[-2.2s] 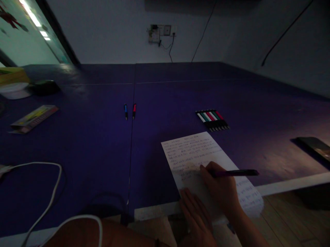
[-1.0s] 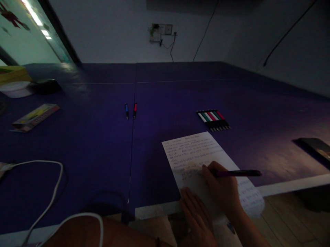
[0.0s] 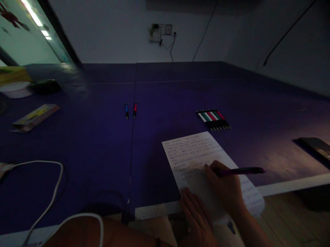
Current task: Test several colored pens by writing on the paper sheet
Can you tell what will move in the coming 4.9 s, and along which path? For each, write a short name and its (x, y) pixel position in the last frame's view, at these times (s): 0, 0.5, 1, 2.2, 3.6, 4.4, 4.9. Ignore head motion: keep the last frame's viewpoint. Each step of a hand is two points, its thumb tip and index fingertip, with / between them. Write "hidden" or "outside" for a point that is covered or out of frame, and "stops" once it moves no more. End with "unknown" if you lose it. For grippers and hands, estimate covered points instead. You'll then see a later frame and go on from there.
purple pen: (237, 171) (238, 172) (240, 170) (242, 169) (244, 169) (246, 167) (247, 167)
left hand: (206, 221)/(195, 198) (207, 220)/(194, 198) (213, 215)/(218, 196) unknown
right hand: (205, 166)/(212, 177) (206, 165)/(212, 176) (207, 164)/(214, 176) (210, 164)/(216, 176) (212, 164)/(218, 176) (214, 162)/(220, 174) (216, 163)/(219, 172)

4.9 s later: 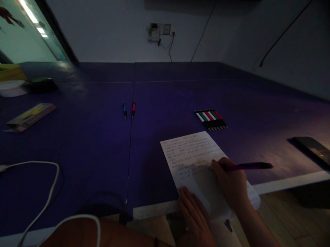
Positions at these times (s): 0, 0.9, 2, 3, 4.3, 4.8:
purple pen: (244, 166) (244, 164) (247, 164) (248, 161) (253, 162) (253, 163)
left hand: (204, 220)/(191, 197) (201, 218)/(192, 197) (203, 219)/(195, 197) (202, 216)/(194, 196) (201, 216)/(194, 196) (200, 215)/(195, 196)
right hand: (213, 162)/(217, 172) (214, 161)/(218, 170) (216, 161)/(220, 171) (217, 159)/(224, 169) (221, 160)/(224, 168) (221, 159)/(225, 168)

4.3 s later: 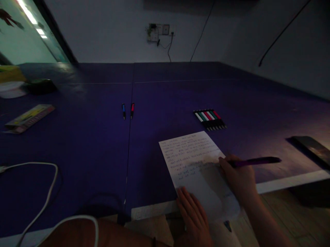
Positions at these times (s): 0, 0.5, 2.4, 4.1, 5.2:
purple pen: (251, 162) (251, 162) (239, 157) (188, 134) (191, 137)
white paper sheet with handwriting: (203, 174) (203, 174) (188, 176) (196, 165) (196, 165)
left hand: (200, 216)/(193, 196) (198, 215)/(194, 196) (188, 198)/(181, 195) (190, 134)/(193, 135) (194, 140)/(198, 136)
right hand: (220, 159)/(223, 167) (219, 159)/(223, 168) (208, 154)/(214, 159) (194, 117)/(183, 117) (191, 125)/(185, 119)

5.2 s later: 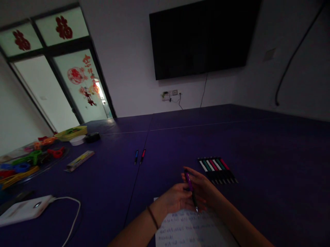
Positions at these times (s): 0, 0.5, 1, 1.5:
left hand: (193, 194)/(199, 190) (193, 195)/(200, 191) (191, 188)/(195, 185) (192, 189)/(192, 185)

